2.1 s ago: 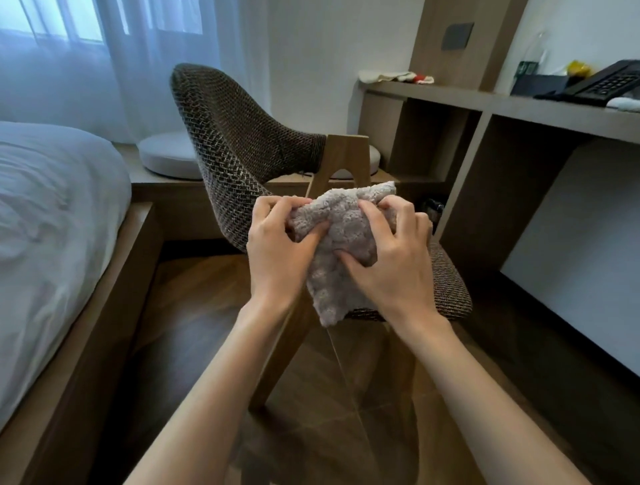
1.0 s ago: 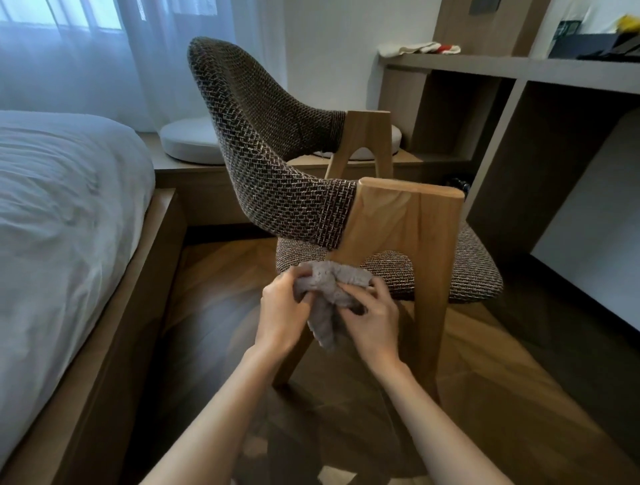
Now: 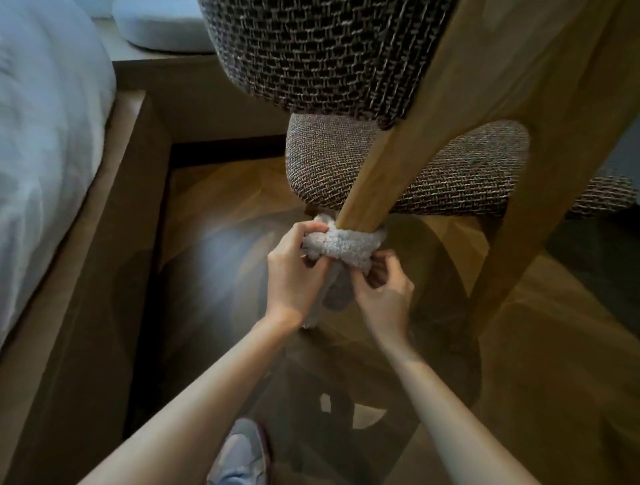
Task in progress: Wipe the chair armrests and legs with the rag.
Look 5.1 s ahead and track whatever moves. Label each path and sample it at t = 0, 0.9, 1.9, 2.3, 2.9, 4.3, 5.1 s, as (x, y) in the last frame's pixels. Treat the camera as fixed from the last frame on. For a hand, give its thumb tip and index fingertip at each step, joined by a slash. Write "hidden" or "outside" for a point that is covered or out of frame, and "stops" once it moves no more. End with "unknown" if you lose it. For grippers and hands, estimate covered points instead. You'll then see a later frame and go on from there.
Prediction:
grey fluffy rag: (342, 252) (302, 314) (601, 118) (574, 185) (531, 233) (486, 311) (493, 198)
left hand: (330, 253)/(324, 229) (292, 312)/(291, 295) (550, 117)/(488, 118) (548, 182)/(519, 156) (540, 256)/(533, 223) (485, 303)/(465, 280) (451, 185)/(466, 179)
right hand: (351, 264)/(362, 257) (309, 319)/(306, 313) (632, 108)/outside (616, 192)/outside (565, 253)/(564, 231) (510, 309)/(515, 295) (533, 193)/(538, 191)

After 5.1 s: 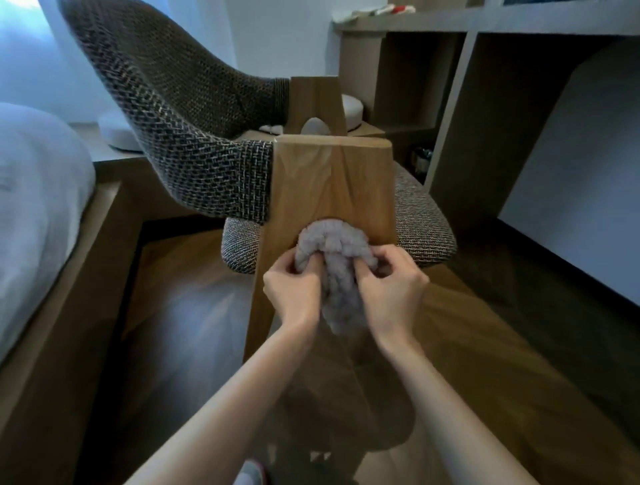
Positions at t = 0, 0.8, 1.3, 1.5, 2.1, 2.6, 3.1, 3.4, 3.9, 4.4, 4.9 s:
grey fluffy rag: (337, 262) (378, 182) (382, 245) (354, 161) (256, 164) (230, 207) (178, 147) (201, 212) (161, 135) (184, 222) (150, 172)
left hand: (314, 255)/(318, 252) (352, 171)/(332, 149) (354, 245)/(350, 220) (320, 171)/(305, 149) (216, 165)/(197, 153) (199, 215)/(195, 211) (150, 148)/(145, 120) (177, 217)/(179, 184) (148, 154)/(131, 106) (170, 231)/(164, 199) (137, 181)/(128, 146)
right hand: (359, 258)/(360, 256) (400, 167)/(424, 156) (394, 250)/(398, 229) (371, 168)/(384, 127) (274, 174)/(261, 136) (234, 200)/(234, 187) (189, 156)/(206, 135) (214, 213)/(220, 209) (174, 143)/(190, 119) (192, 221)/(199, 218) (159, 178)/(160, 164)

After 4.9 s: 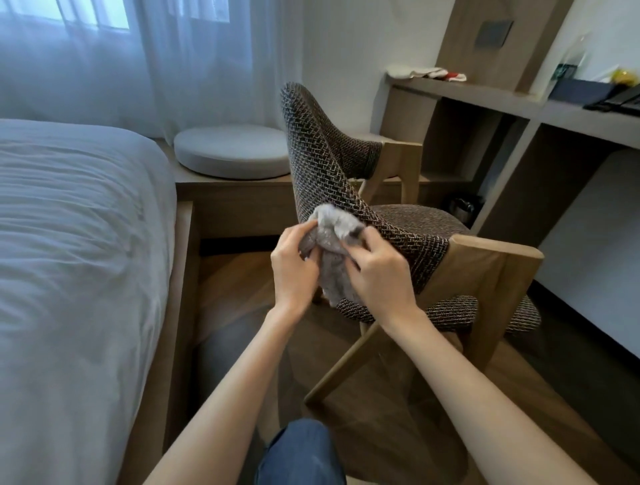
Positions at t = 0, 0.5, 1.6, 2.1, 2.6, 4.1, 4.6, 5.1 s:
grey fluffy rag: (333, 245) (326, 206) (334, 245) (286, 195) (294, 196) (310, 245) (321, 163) (430, 241)
left hand: (315, 248)/(314, 220) (303, 204)/(304, 170) (315, 236)/(304, 212) (281, 186)/(268, 159) (299, 193)/(290, 175) (294, 219)/(291, 222) (346, 168)/(345, 156) (477, 229)/(488, 215)
right hand: (347, 254)/(347, 242) (339, 215)/(342, 178) (370, 204)/(351, 175) (370, 203)/(357, 182) (372, 202)/(359, 182) (372, 204)/(360, 185) (398, 212)/(389, 216) (518, 231)/(499, 255)

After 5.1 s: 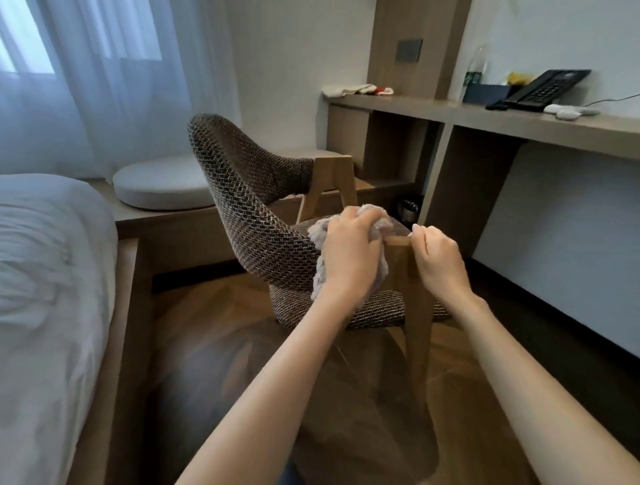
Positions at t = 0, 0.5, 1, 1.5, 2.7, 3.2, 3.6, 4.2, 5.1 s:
grey fluffy rag: (340, 245) (241, 275) (260, 302) (339, 298) (406, 260) (394, 176) (388, 272) (447, 294) (448, 338)
woven-fabric chair with wooden frame: (320, 260) (320, 260) (333, 266) (384, 254) (429, 263) stops
left hand: (377, 228)/(385, 214) (251, 230)/(227, 220) (285, 257)/(238, 206) (367, 266)/(320, 203) (414, 267)/(402, 246) (403, 155)/(380, 140) (384, 263)/(374, 253) (466, 310)/(456, 279) (454, 359)/(456, 334)
right hand: (417, 224)/(408, 248) (323, 227)/(325, 229) (296, 248)/(336, 252) (385, 242)/(409, 234) (444, 189)/(437, 229) (443, 193)/(431, 223) (445, 194)/(437, 233) (502, 229)/(483, 238) (513, 248)/(506, 233)

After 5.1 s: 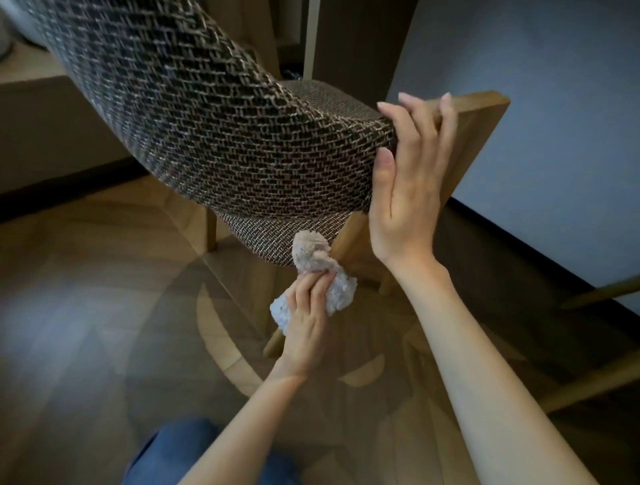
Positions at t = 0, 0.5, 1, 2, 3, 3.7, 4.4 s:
grey fluffy rag: (315, 275) (310, 297) (306, 315) (178, 351) hidden hidden hidden
right hand: (388, 138)/(381, 109) (524, 58)/(520, 29) (386, 140)/(382, 110) (178, 86)/(250, 61) unknown

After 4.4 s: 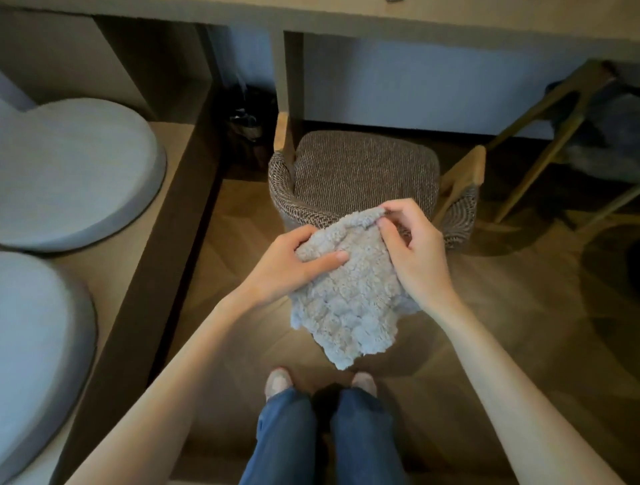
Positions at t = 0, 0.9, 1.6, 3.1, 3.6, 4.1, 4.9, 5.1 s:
grey fluffy rag: (350, 285) (333, 412) (400, 260) (368, 258) (356, 278) (389, 270) (408, 276) (438, 260)
left hand: (347, 256)/(332, 250) (324, 362)/(332, 359) (351, 264)/(358, 232) (337, 238)/(342, 215) (336, 239)/(341, 219) (379, 250)/(381, 226) (402, 252)/(405, 228) (401, 250)/(405, 227)
right hand: (380, 219)/(376, 210) (316, 457)/(341, 399) (402, 280)/(417, 257) (370, 267)/(370, 258) (362, 284)/(353, 278) (395, 279)/(390, 271) (411, 287)/(415, 279) (429, 266)/(447, 267)

